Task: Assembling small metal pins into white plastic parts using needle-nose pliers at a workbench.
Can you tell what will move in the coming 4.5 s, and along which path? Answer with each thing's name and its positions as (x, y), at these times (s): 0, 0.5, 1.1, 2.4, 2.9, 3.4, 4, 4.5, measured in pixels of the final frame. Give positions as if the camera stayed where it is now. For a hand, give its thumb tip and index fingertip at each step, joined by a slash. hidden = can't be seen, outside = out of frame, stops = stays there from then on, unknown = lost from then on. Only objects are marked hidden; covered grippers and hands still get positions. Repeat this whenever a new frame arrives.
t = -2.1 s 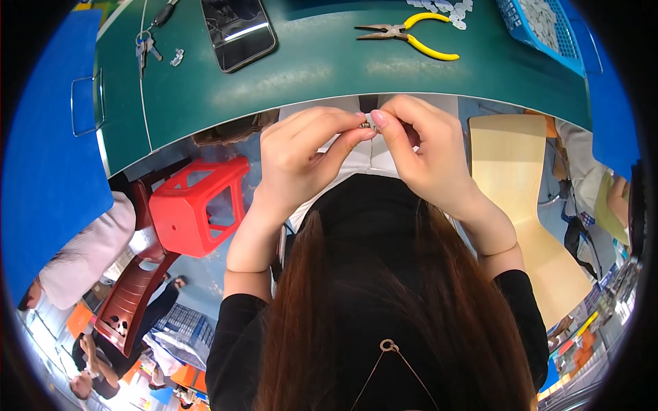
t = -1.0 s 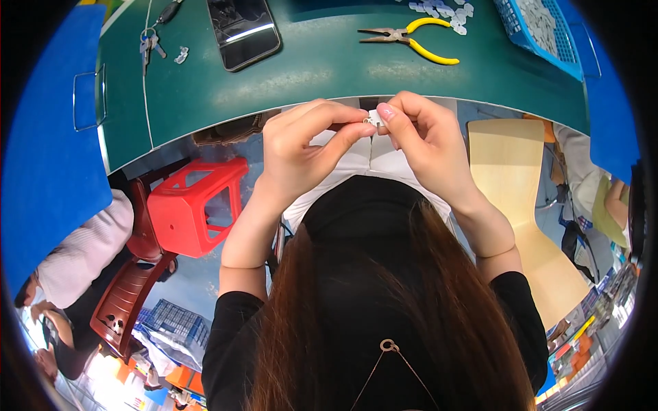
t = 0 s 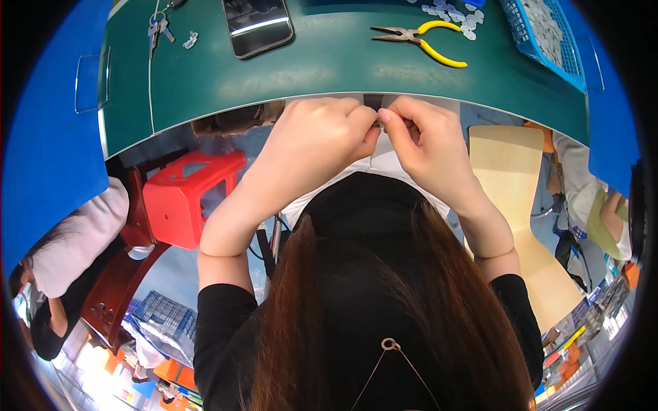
small white plastic part with metal pin: (377, 121) (382, 123) (387, 117) (378, 124) (381, 135) (377, 138) (374, 143) (378, 144)
left hand: (370, 130)/(352, 130) (361, 130)/(348, 128) (361, 122)/(360, 114) (367, 134)/(361, 121) (365, 138)/(360, 129) (366, 141)/(360, 126) (359, 149)/(353, 138) (366, 152)/(372, 146)
right hand: (385, 115)/(392, 123) (387, 114)/(393, 124) (389, 107)/(395, 120) (387, 118)/(390, 130) (385, 138)/(393, 143) (386, 139)/(393, 142) (384, 144)/(391, 147) (390, 151)/(395, 140)

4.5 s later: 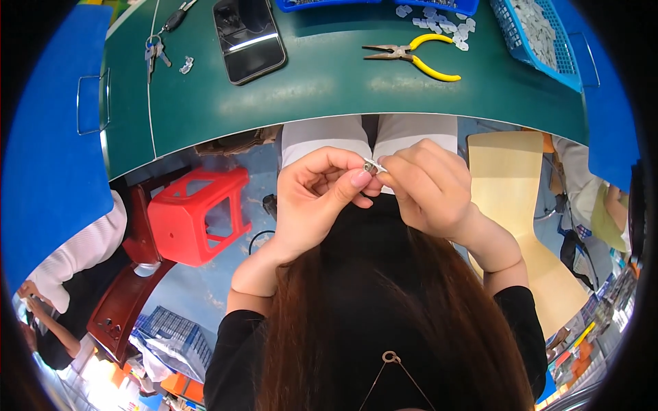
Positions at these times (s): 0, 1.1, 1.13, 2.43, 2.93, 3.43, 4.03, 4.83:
small white plastic part with metal pin: (373, 166) (374, 182) (374, 182) (358, 174) (355, 169) (360, 169) (366, 179) (381, 199)
yellow-handled needle-nose pliers: (407, 52) (407, 52) (407, 52) (407, 52) (423, 52) (440, 147) (439, 162) (450, 194)
left hand: (362, 175)/(367, 168) (364, 189)/(362, 173) (364, 189)/(361, 173) (345, 181)/(337, 166) (343, 176)/(333, 161) (343, 174)/(336, 159) (348, 183)/(339, 169) (359, 204)/(351, 191)
right hand: (385, 172)/(389, 162) (380, 190)/(384, 178) (380, 189)/(384, 177) (438, 72)/(416, 26) (461, 59)/(440, 28) (467, 169)/(461, 108) (475, 177)/(459, 122) (481, 196)/(473, 147)

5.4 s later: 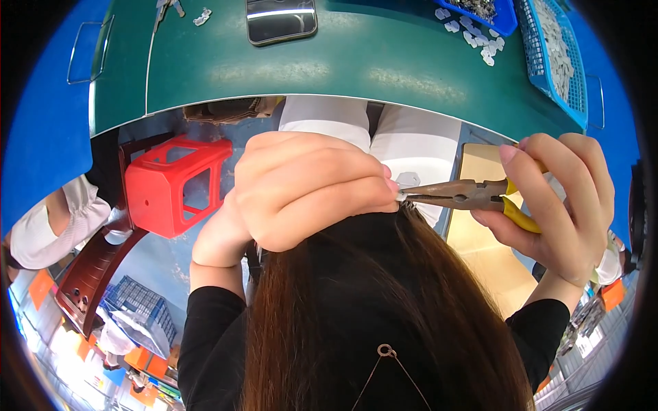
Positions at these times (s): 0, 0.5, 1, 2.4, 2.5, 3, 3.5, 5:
small white plastic part with metal pin: (406, 189) (404, 198) (404, 204) (401, 165) (398, 166) (383, 152) (372, 119) (413, 112)
yellow-handled needle-nose pliers: (491, 195) (491, 205) (486, 201) (483, 160) (481, 163) (463, 148) (461, 67) (446, 47)
left hand: (374, 197)/(379, 179) (366, 207)/(379, 189) (368, 211)/(383, 192) (391, 181)/(394, 147) (391, 187)/(391, 152) (369, 149)/(372, 138) (362, 117)/(361, 106) (395, 117)/(403, 106)
right hand: (495, 215)/(508, 157) (494, 217)/(508, 164) (493, 221)/(505, 161) (483, 175)/(493, 141) (481, 178)/(491, 145) (463, 168)/(468, 138) (461, 80)/(465, 63) (416, 126)/(420, 109)

